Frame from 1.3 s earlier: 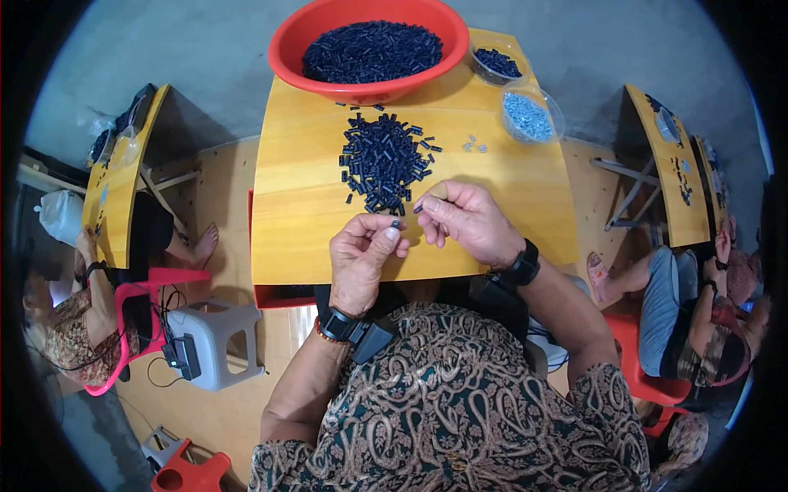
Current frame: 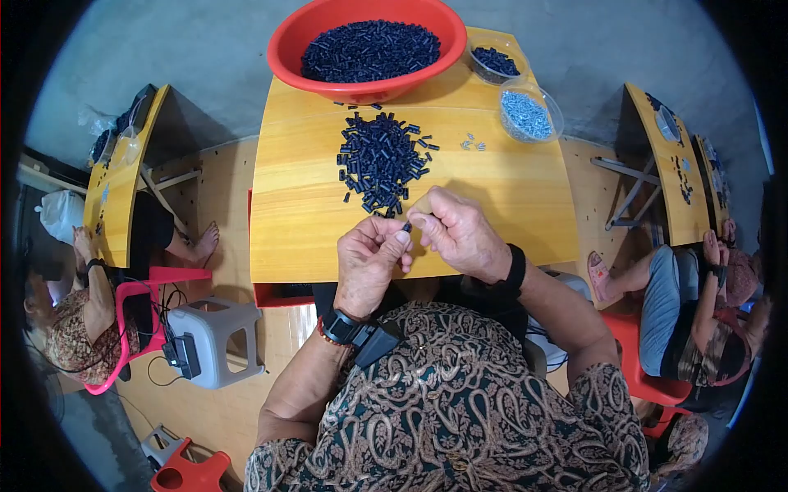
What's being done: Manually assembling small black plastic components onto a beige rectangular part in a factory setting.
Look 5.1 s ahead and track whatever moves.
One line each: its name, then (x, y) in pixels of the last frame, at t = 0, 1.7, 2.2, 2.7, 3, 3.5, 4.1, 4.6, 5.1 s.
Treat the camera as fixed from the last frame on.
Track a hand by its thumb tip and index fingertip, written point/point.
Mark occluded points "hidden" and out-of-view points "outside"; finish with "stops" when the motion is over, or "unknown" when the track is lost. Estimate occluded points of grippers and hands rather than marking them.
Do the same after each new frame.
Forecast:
small black plastic tube: (406, 228) (412, 233) (379, 227) (342, 220) hidden hidden hidden hidden hidden
small black plastic tube: hidden hidden (427, 208) (427, 208) (427, 211) (427, 215) (427, 210) (422, 219) (417, 227)
left hand: (404, 233)/(405, 230) (402, 233)/(409, 237) (396, 237)/(402, 239) (336, 229)/(340, 229) (206, 267)/(209, 270) (246, 265)/(253, 263) (314, 227)/(313, 219) (402, 229)/(400, 225) (420, 234)/(415, 228)
right hand: (416, 218)/(426, 223) (408, 249)/(420, 235) (403, 256)/(411, 243) (431, 228)/(428, 212) (442, 213)/(429, 208) (435, 218)/(434, 212) (431, 219)/(430, 210) (433, 220)/(430, 216) (475, 152)/(469, 147)

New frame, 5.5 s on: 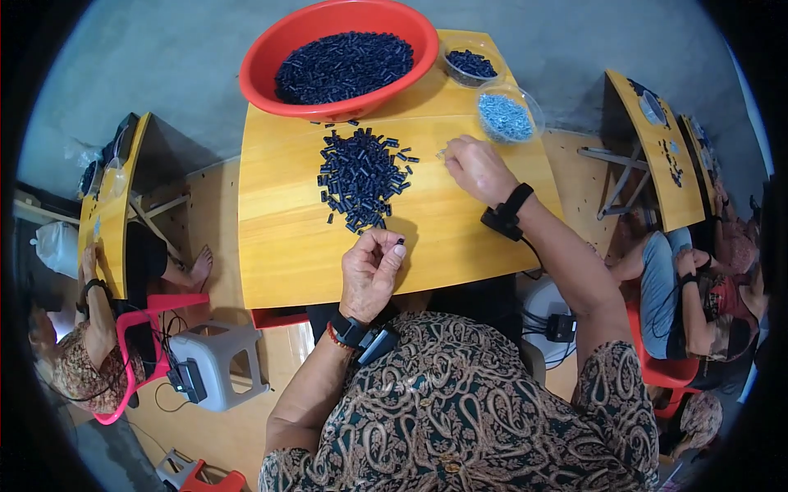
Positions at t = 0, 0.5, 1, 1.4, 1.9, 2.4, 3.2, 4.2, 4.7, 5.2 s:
small black plastic tube: (400, 242) (394, 239) (398, 242) (401, 243) (397, 240) (395, 240) hidden (334, 240) (356, 240) (387, 245)
small black plastic insert: hidden hidden hidden hidden hidden hidden hidden hidden (402, 225) (389, 235)
left hand: (402, 247)/(399, 242) (398, 243)/(395, 239) (399, 245)/(398, 244) (402, 244)/(399, 246) (400, 243)/(397, 244) (395, 242)/(394, 241) (391, 247)/(388, 247) (336, 242)/(333, 245) (356, 243)/(354, 242) (385, 251)/(385, 246)
right hand: (452, 161)/(453, 162) (412, 243)/(413, 238) (415, 248)/(412, 241) (419, 243)/(417, 241) (411, 240)/(405, 233) (409, 244)/(409, 240) (412, 247)/(411, 245) (393, 240)/(396, 238) (406, 229)/(404, 224) (398, 230)/(389, 226)

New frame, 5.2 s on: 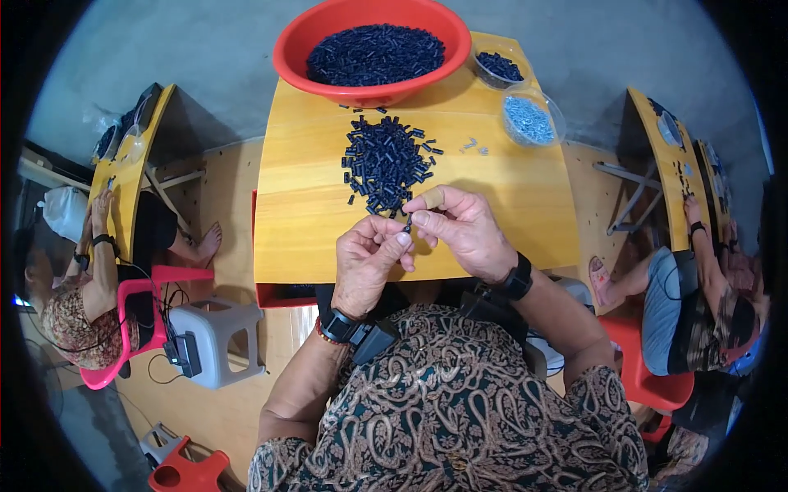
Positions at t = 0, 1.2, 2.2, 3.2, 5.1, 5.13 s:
small black plastic tube: (406, 230) (407, 232) (421, 235) (414, 226) (403, 254) (404, 251)
left hand: (404, 236)/(403, 232) (408, 235)/(403, 237) (423, 242)/(418, 239) (403, 232)/(409, 232) (398, 236)/(398, 241) (397, 234)/(398, 239)
right hand: (419, 216)/(410, 212) (417, 223)/(414, 221) (438, 235)/(433, 234) (414, 244)/(407, 210) (407, 257)/(415, 244) (404, 258)/(412, 245)

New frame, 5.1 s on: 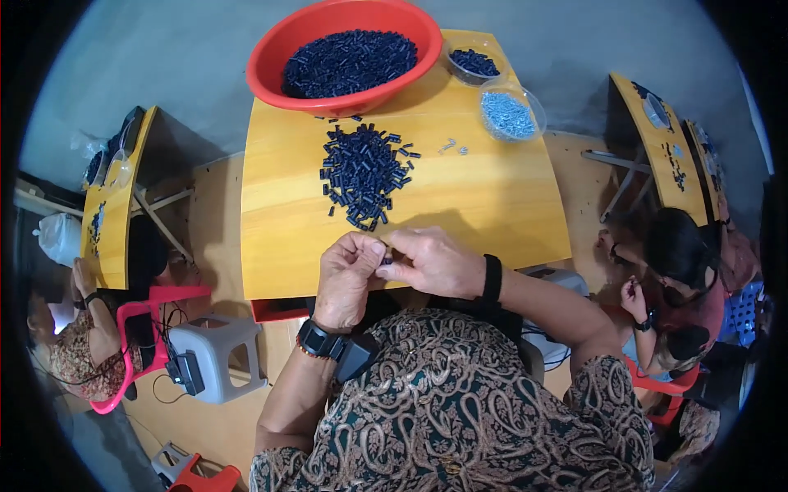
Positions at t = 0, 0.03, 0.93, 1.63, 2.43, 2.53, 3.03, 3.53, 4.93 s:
left hand: (380, 243)/(381, 247) (379, 240)/(380, 245) (227, 290)/(225, 291) (285, 245)/(278, 239) (371, 232)/(366, 227) (377, 239)/(369, 235) (368, 239)/(367, 224) (359, 237)/(362, 233) (369, 244)/(377, 248)
right hand: (390, 263)/(398, 249) (388, 263)/(395, 250) (448, 153)/(448, 151) (435, 219)/(435, 216) (434, 240)/(427, 235) (428, 236)/(421, 230) (403, 238)/(396, 232) (391, 238)/(386, 232) (391, 247)/(383, 242)

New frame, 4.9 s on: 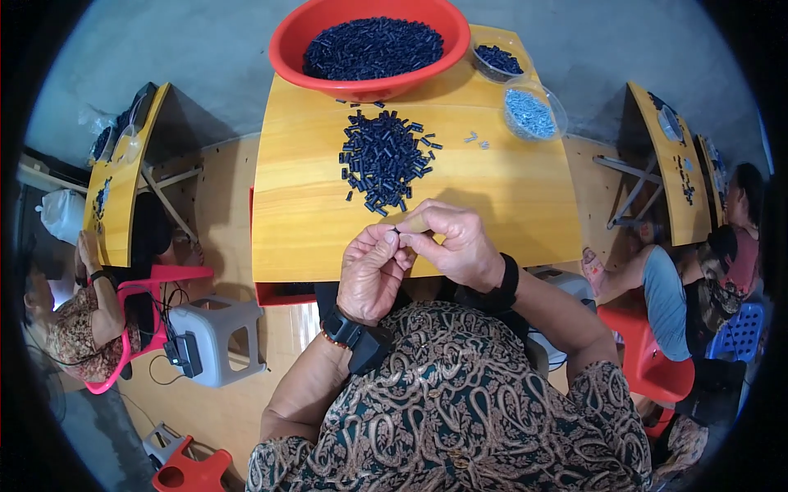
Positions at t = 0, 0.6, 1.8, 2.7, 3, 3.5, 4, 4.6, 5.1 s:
small black plastic tube: (395, 231) (389, 227) (381, 221) (389, 220) (391, 219) (395, 219) (402, 222) (406, 228) (404, 232)
small black plastic insert: hidden hidden (426, 139) (404, 189) (395, 211) (396, 213) (404, 215) (408, 221) hidden
left hand: (387, 233)/(395, 238) (385, 232)/(384, 230) (374, 226)/(379, 216) (384, 225)/(386, 220) (390, 225)/(388, 220) (394, 222)/(394, 220) (400, 227)/(400, 222) (399, 230)/(404, 228) (399, 233)/(402, 230)
right hand: (410, 238)/(403, 233) (436, 210)/(433, 207) (441, 157)/(438, 157) (406, 211)/(401, 205) (402, 212)/(397, 205) (404, 210)/(401, 205) (414, 209)/(409, 207) (419, 216)/(414, 216) (415, 231)/(412, 229)

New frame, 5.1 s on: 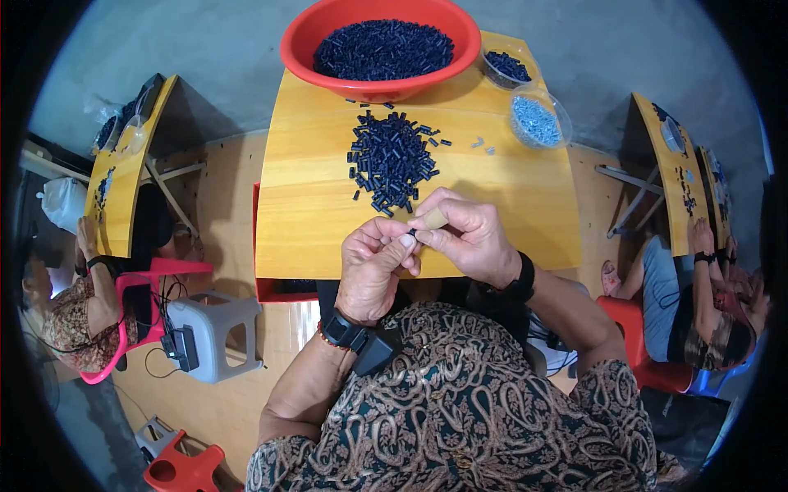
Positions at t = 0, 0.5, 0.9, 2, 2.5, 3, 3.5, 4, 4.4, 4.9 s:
tiny pale blue plastic piece: hidden hidden hidden (491, 151) (491, 151) (496, 152) (484, 168) stops
left hand: (406, 234)/(408, 231) (399, 224)/(403, 222) (403, 228)/(410, 231) (395, 229)/(400, 232) (321, 230)/(320, 213) (240, 268)/(241, 274) (254, 264)/(261, 259) (243, 263)/(251, 257) (219, 253)/(211, 250) (343, 218)/(339, 210)
right hand: (422, 232)/(419, 230) (413, 245)/(409, 207) (412, 244)/(408, 222) (402, 247)/(405, 231) (470, 209)/(465, 191) (496, 155)/(497, 149) (493, 164)/(487, 157) (485, 170)/(487, 172) (482, 166)/(483, 168) (477, 167)/(473, 163)

